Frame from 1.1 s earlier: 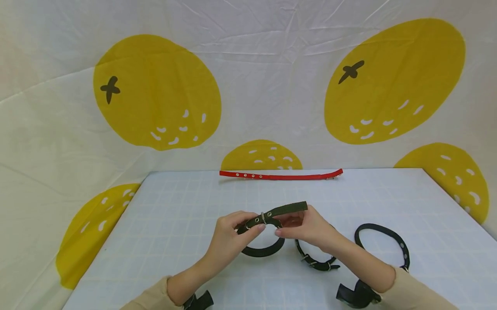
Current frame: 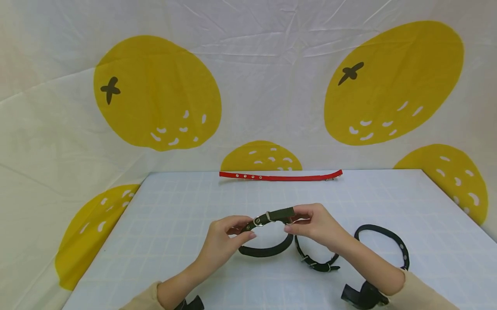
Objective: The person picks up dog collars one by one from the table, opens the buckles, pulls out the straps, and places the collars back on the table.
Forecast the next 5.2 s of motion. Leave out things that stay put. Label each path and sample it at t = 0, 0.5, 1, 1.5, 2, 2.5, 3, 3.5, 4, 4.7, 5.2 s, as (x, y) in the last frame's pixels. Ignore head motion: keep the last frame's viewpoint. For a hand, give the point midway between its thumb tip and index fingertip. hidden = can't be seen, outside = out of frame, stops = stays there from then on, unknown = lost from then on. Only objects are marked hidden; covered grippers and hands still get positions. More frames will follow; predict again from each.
dark green dog collar: (266, 234) (266, 234) (266, 233) (266, 242) (267, 246) (268, 240) (269, 238) (272, 238) (274, 248) (275, 208) (278, 189)
left hand: (255, 231) (252, 231) (251, 230) (261, 230) (268, 235) (269, 236) (264, 236) (261, 234) (243, 207) (208, 180) (206, 179)
right hand: (283, 228) (284, 226) (287, 223) (281, 226) (273, 232) (274, 234) (280, 232) (287, 227) (305, 204) (341, 173) (353, 166)

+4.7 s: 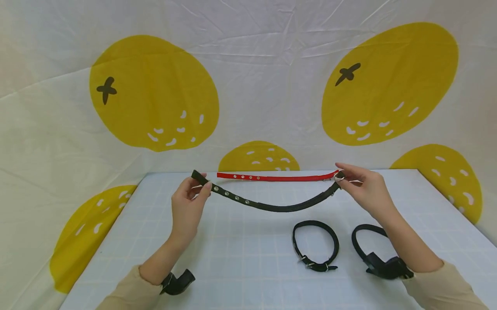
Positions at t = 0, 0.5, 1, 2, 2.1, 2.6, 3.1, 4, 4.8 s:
dark green dog collar: (273, 208) (276, 190) (278, 195) (279, 186) stops
left hand: (206, 181) (204, 179) (212, 184) (217, 182) (218, 184) (217, 186) (209, 187) (257, 217) (312, 263)
right hand: (339, 173) (350, 167) (346, 169) (343, 171) (345, 173) (345, 177) (355, 176) (338, 183) (320, 260)

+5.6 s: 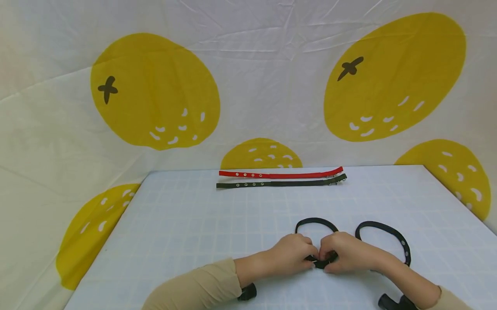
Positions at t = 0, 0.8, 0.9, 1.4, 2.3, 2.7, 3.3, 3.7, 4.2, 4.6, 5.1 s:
black dog collar: (318, 244) (308, 236) (306, 235) (301, 231) (294, 233) (294, 228) (295, 237) (294, 236) (292, 235) (286, 237) (276, 235)
left hand: (317, 266) (308, 253) (307, 250) (296, 238) (287, 229) (280, 226) (274, 230) (274, 230) (273, 229) (275, 230) (279, 233)
right hand: (324, 271) (311, 254) (309, 251) (301, 237) (291, 225) (290, 224) (288, 227) (288, 226) (289, 226) (288, 229) (282, 225)

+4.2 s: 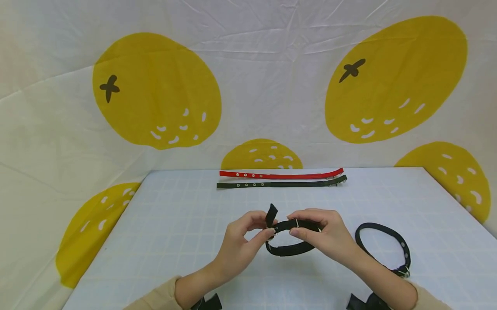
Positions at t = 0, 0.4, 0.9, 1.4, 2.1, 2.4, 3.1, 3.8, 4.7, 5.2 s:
black dog collar: (292, 236) (286, 238) (276, 235) (275, 235) (274, 235) (273, 237) (268, 235) (273, 240) (276, 238) (275, 236)
left hand: (274, 229) (276, 230) (280, 234) (279, 233) (279, 236) (277, 238) (271, 238) (270, 229) (263, 236) (259, 237)
right hand: (290, 227) (288, 230) (283, 225) (287, 224) (293, 224) (293, 225) (304, 222) (286, 234) (290, 234) (293, 230)

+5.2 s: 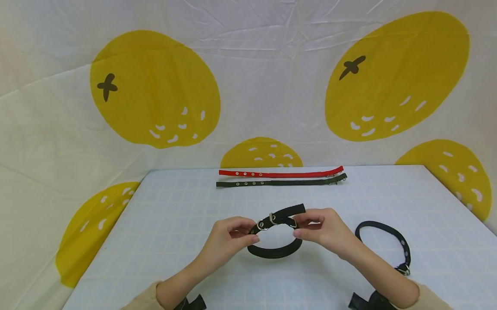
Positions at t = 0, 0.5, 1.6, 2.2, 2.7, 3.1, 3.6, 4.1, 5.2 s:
black dog collar: (275, 235) (275, 235) (274, 233) (271, 240) (270, 234) (270, 233) (271, 231) (274, 226) (278, 191)
left hand: (258, 236) (257, 236) (255, 233) (265, 232) (270, 233) (266, 232) (254, 227) (231, 198) (214, 185)
right hand: (293, 229) (294, 229) (296, 226) (284, 231) (279, 231) (283, 230) (295, 219) (316, 199) (349, 169)

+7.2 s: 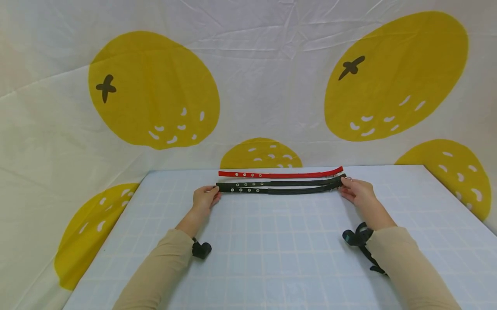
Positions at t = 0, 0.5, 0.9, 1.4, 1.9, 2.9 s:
left hand: (215, 188) (214, 190) (211, 189) (209, 189) (249, 207) (333, 239)
right hand: (346, 180) (347, 181) (353, 181) (359, 179) unknown

